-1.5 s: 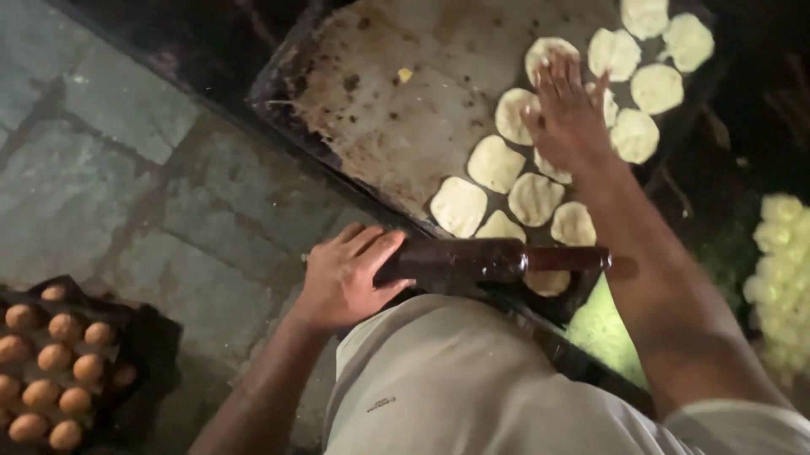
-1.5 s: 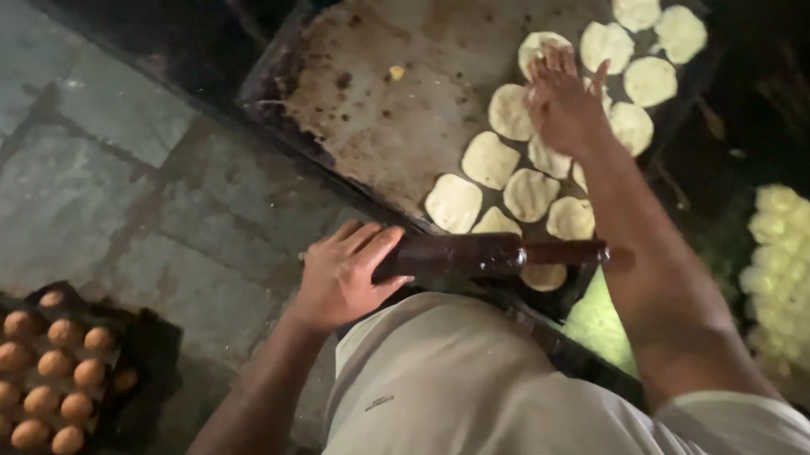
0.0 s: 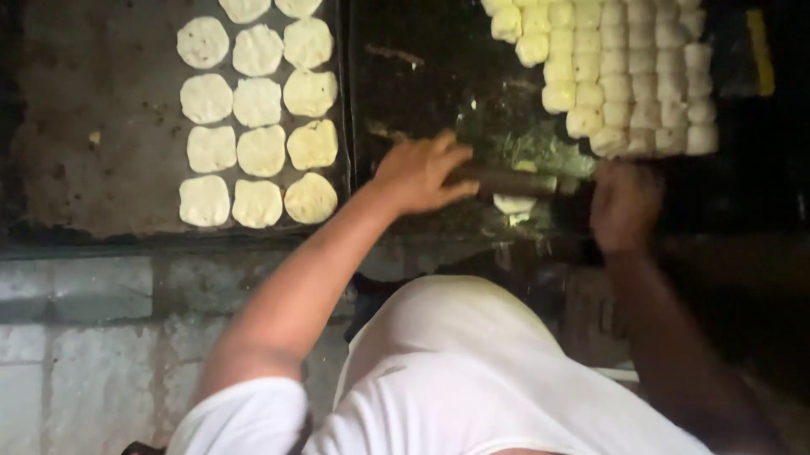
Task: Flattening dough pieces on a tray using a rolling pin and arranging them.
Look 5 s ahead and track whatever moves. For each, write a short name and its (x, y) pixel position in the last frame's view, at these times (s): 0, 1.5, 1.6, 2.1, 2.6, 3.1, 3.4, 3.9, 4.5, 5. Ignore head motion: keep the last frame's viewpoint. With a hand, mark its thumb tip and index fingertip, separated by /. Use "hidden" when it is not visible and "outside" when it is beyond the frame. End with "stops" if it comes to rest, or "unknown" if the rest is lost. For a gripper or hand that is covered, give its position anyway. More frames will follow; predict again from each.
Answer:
dark wooden rolling pin: (504, 182) (150, 264) (152, 261) (212, 203) (375, 161) (503, 159) (452, 222) (249, 256) (140, 281) (123, 280)
pale dough piece: hidden hidden hidden (551, 57) (502, 190) (508, 190) (498, 196) (429, 189) outside outside
left hand: (467, 193)/(464, 150) (140, 305)/(102, 275) (139, 301)/(102, 274) (191, 244)/(152, 206) (353, 194)/(327, 158) (474, 165)/(463, 124) (417, 229)/(437, 189) (228, 291)/(199, 248) (131, 322)/(101, 295) (117, 316)/(82, 290)
right hand: (601, 169)/(604, 174) (210, 20)/(191, 22) (235, 21)/(216, 22) (573, 117)/(569, 83) (493, 231)/(508, 184) (609, 153)/(614, 167) (531, 194)/(536, 182) (443, 176)/(447, 171) outside outside

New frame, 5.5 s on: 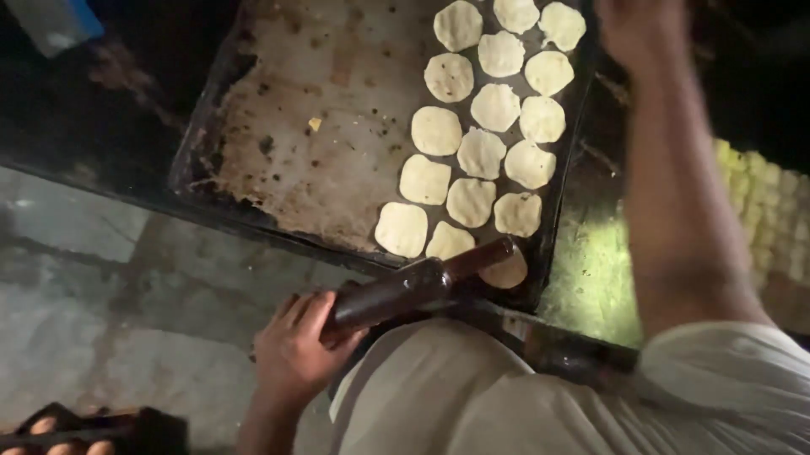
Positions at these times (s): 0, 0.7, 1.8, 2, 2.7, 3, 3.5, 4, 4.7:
dark wooden rolling pin: (386, 296) (577, 269) (654, 339) (614, 350) (458, 356) (407, 343) (438, 332) (398, 323) (505, 262)
pale dough piece: hidden (680, 312) (663, 312) (658, 312) (354, 215) (341, 223) (339, 216) (352, 215) (352, 215)
left hand: (362, 329)/(339, 293) (545, 300)/(535, 263) (607, 329)/(650, 304) (562, 351)/(598, 313) (409, 387)/(388, 349) (372, 381)/(341, 346) (384, 365)/(364, 323) (357, 357)/(333, 323) (478, 301)/(462, 263)
right hand: (605, 17)/(605, 9) (686, 323)/(715, 289) (688, 314)/(698, 308) (666, 311)/(677, 305) (386, 227)/(369, 215) (366, 204)/(349, 193) (371, 221)/(329, 216) (482, 199)/(468, 201) (706, 204)/(720, 182)

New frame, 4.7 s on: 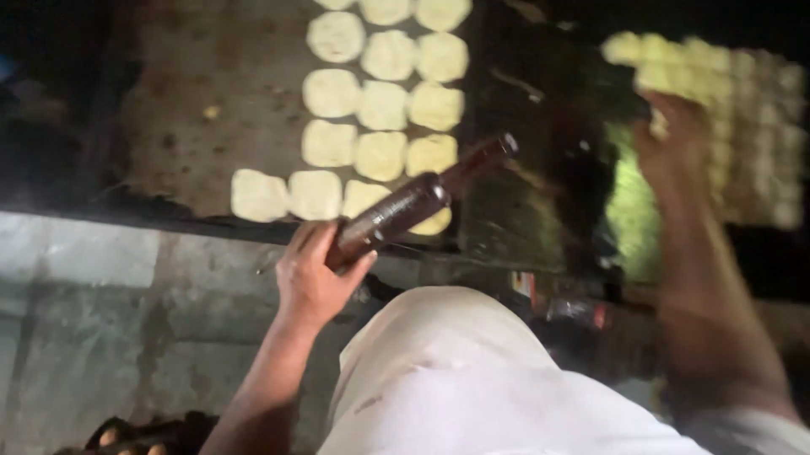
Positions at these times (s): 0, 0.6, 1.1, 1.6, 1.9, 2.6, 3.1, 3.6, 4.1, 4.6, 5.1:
dark wooden rolling pin: (392, 215) (464, 242) (596, 223) (591, 223) (536, 274) (324, 287) (289, 257) (356, 245) (499, 211) (608, 234) (594, 238)
pale dough piece: (658, 123) (702, 220) (721, 250) (721, 250) (635, 241) (237, 161) (270, 153) stops
pale dough piece: hidden hidden hidden hidden hidden hidden hidden (671, 190) (619, 236) (627, 226) (627, 226)
left hand: (375, 257)/(346, 223) (447, 279)/(420, 245) (555, 236)/(561, 190) (559, 240)/(585, 196) (485, 282)/(515, 241) (298, 327)/(267, 287) (270, 305)/(235, 267) (338, 278)/(307, 248) (470, 245)/(452, 206) (583, 247)/(593, 200) (565, 252)/(589, 215)
right hand: (636, 117)/(644, 91) (661, 205)/(669, 178) (673, 260)/(674, 249) (667, 225)/(668, 220) (624, 228)/(626, 213) (303, 171)/(292, 164) (311, 184)/(288, 161) (660, 203)/(656, 176) (630, 254)/(642, 222) (714, 248)/(713, 250) (671, 238)/(677, 230)

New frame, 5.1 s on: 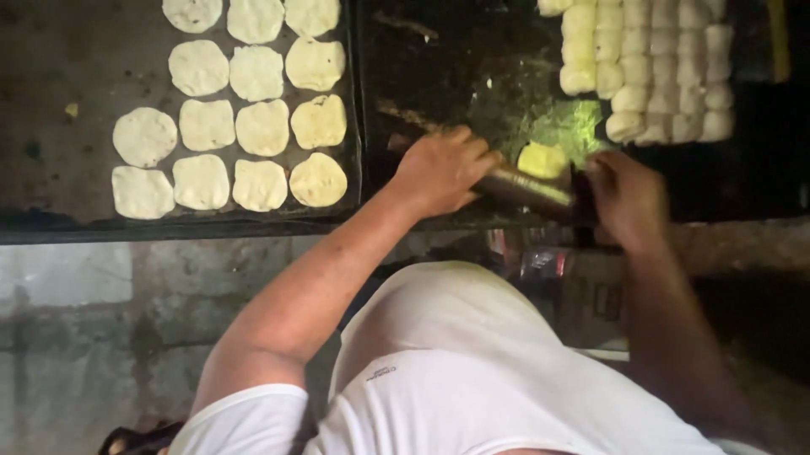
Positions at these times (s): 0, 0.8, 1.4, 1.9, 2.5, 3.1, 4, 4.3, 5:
dark wooden rolling pin: (506, 181) (213, 268) (149, 265) (255, 227) (428, 148) (502, 180) (186, 268) (138, 285) (195, 255)
pale dough piece: (542, 161) (208, 122) (132, 86) stops
pale dough piece: hidden hidden hidden (570, 78) (526, 179) (533, 161) (134, 47) (126, 26) (126, 26)
left hand: (474, 200)/(491, 156) (195, 308)/(143, 267) (143, 308)/(96, 281) (233, 269)/(196, 230) (406, 179)/(389, 132) (463, 193)/(475, 143) (173, 312)/(128, 273) (135, 323)/(90, 299) (181, 290)/(140, 256)
right hand: (588, 168)/(594, 158) (218, 108)/(214, 96) (170, 103)/(144, 77) (574, 102)/(571, 79) (514, 221)/(523, 180) (595, 171)/(594, 169) (146, 46)/(150, 38) (154, 11)/outside (489, 53)/(499, 14)

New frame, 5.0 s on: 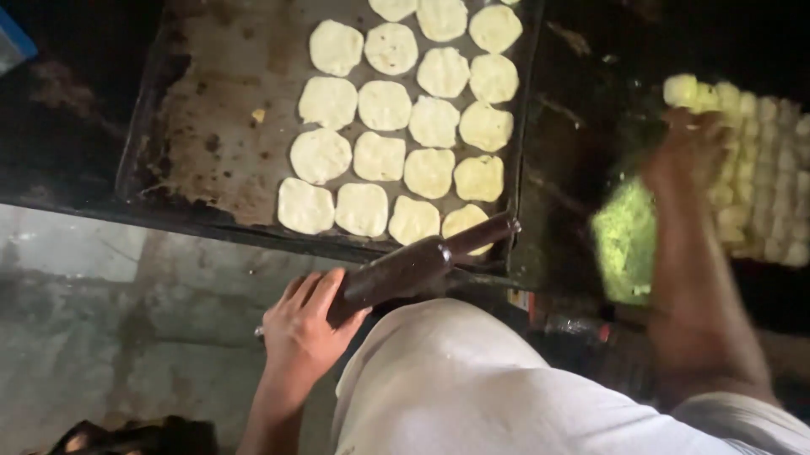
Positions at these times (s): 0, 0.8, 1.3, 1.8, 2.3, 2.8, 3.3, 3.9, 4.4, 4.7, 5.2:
dark wooden rolling pin: (390, 278) (588, 214) (646, 227) (555, 300) (396, 286) (344, 280) (451, 245) (607, 219) (622, 244) (611, 280) (439, 264)
pale dough piece: hidden (646, 253) (661, 256) (637, 257) (431, 86) outside stops
pale dough piece: hidden hidden hidden hidden hidden hidden (700, 123) (659, 263) (667, 244) (654, 257) (502, 187)
left hand: (364, 308)/(345, 270) (561, 242)/(560, 199) (624, 236)/(627, 195) (503, 305)/(533, 263) (363, 321)/(343, 277) (312, 318)/(289, 277) (410, 277)/(401, 231) (569, 244)/(575, 201) (605, 261)/(617, 212) (573, 278)/(610, 254) (401, 295)/(385, 249)
right hand: (638, 145)/(653, 115) (642, 285)/(658, 249) (736, 241)/(730, 241) (649, 259)/(653, 246) (444, 73)/(454, 63) (481, 34)/(461, 29) (692, 151)/(688, 128) (654, 300)/(664, 273) (702, 261)/(703, 254) (659, 254)/(670, 235) (519, 168)/(505, 157)

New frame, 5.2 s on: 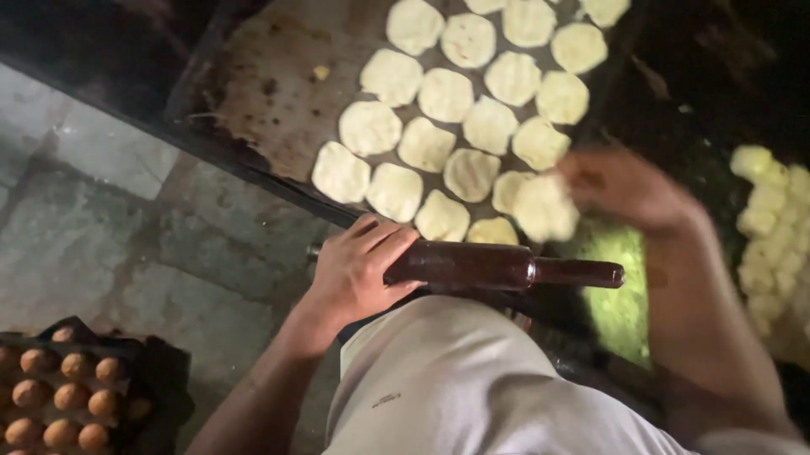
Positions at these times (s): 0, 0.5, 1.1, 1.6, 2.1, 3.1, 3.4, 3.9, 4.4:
dark wooden rolling pin: (462, 265) (379, 251) (490, 246) (625, 268) (673, 290) (478, 316) (399, 305) (347, 276) (461, 265)
pale dough piece: (544, 209) hidden hidden outside outside hidden hidden hidden hidden
pale dough piece: hidden hidden outside (654, 317) (677, 325) (582, 267) (299, 127) (283, 145) (283, 145)
left hand: (415, 285)/(414, 236) (339, 275)/(330, 239) (448, 266)/(447, 221) (582, 285)/(588, 246) (665, 282)/(644, 242) (417, 328)/(413, 282) (347, 327)/(332, 284) (309, 306)/(283, 269) (421, 279)/(421, 238)
right hand: (566, 194)/(554, 180) outside (805, 214)/outside (622, 357)/(649, 330) (768, 316)/(764, 318) (615, 264)/(607, 250) (340, 158)/(316, 152) (361, 171)/(336, 156) (713, 308)/(746, 291)

